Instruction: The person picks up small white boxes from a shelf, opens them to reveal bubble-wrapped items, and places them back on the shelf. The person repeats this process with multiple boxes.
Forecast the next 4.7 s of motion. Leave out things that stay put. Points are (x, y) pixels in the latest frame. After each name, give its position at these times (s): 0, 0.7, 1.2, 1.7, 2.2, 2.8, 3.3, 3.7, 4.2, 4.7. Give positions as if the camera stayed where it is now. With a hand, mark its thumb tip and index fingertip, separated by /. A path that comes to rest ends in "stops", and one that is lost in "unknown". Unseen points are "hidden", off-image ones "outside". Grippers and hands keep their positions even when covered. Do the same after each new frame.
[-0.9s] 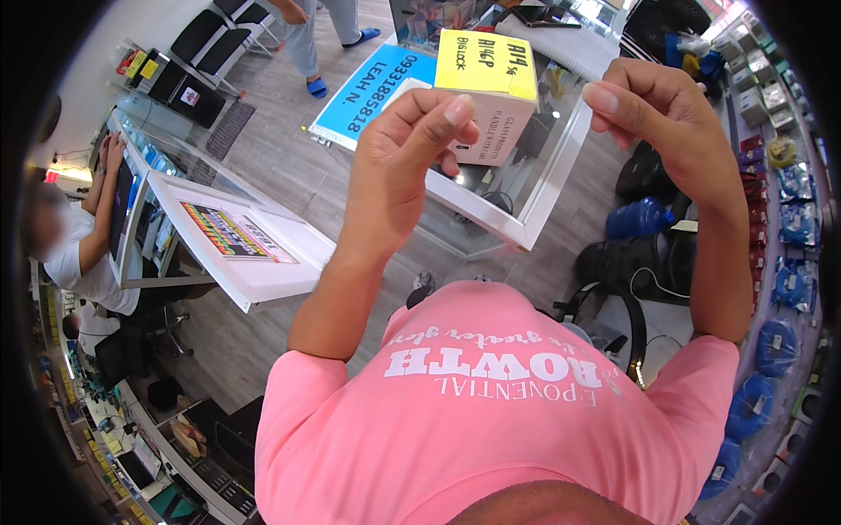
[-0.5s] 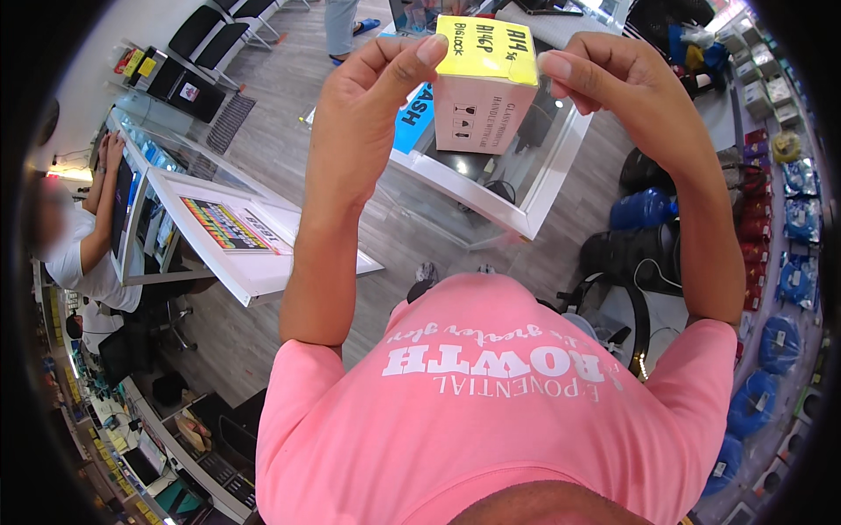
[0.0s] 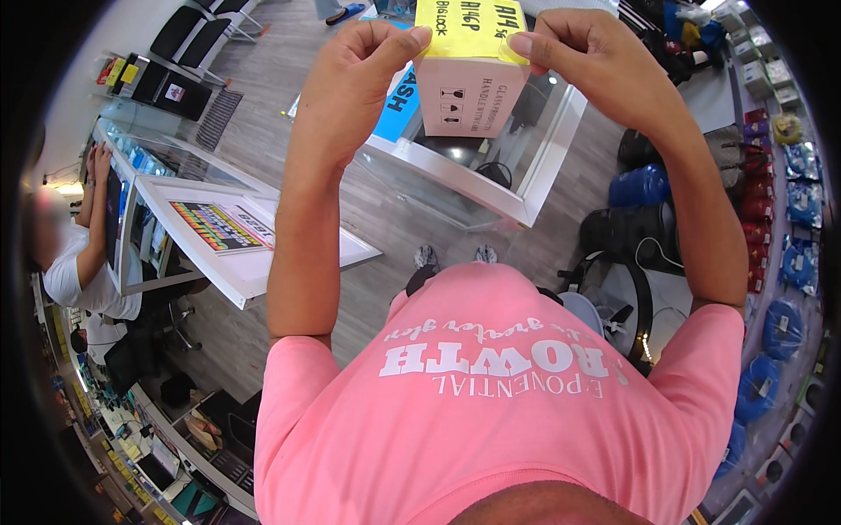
small white box with yellow label: (470, 66) (470, 66) (470, 66) (470, 66) (471, 69) (469, 66) (452, 57) (470, 82) stops
left hand: (429, 34)/(416, 52) (427, 34)/(416, 51) (425, 38)/(412, 58) (425, 45)/(411, 62) (412, 46)/(412, 54) (453, 94)/(452, 59) (474, 72)/(443, 53) (474, 66)/(472, 58) (430, 50)/(437, 7) (454, 41)/(417, 0)
right hand: (523, 40)/(558, 69) (523, 42)/(549, 70) (522, 48)/(546, 75) (522, 52)/(551, 77) (539, 57)/(570, 85) (507, 109)/(486, 72) (499, 57)/(486, 56) (527, 80)/(520, 67) (515, 70)/(495, 47) (559, 36)/outside

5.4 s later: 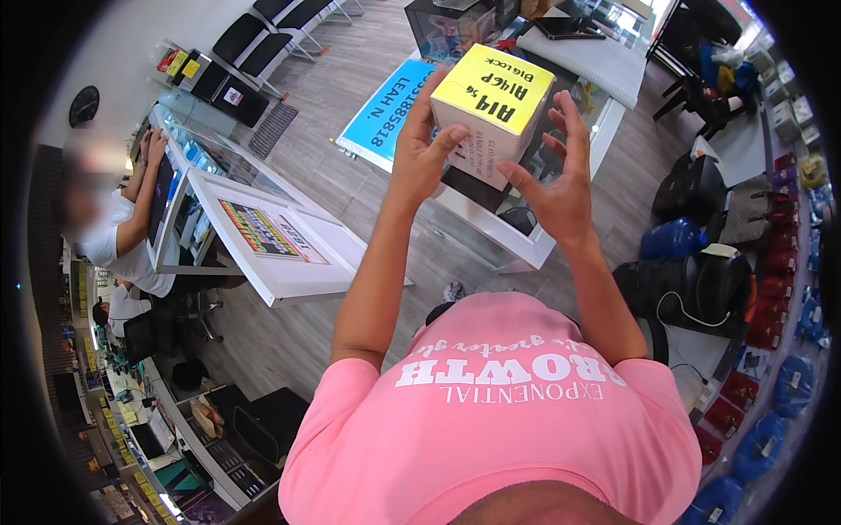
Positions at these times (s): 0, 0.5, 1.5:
left hand: (469, 130)/(437, 73) (362, 243)/(356, 221) (443, 358)/(452, 355)
right hand: (498, 168)/(559, 97) (521, 186)/(553, 132) (489, 402)/(495, 391)

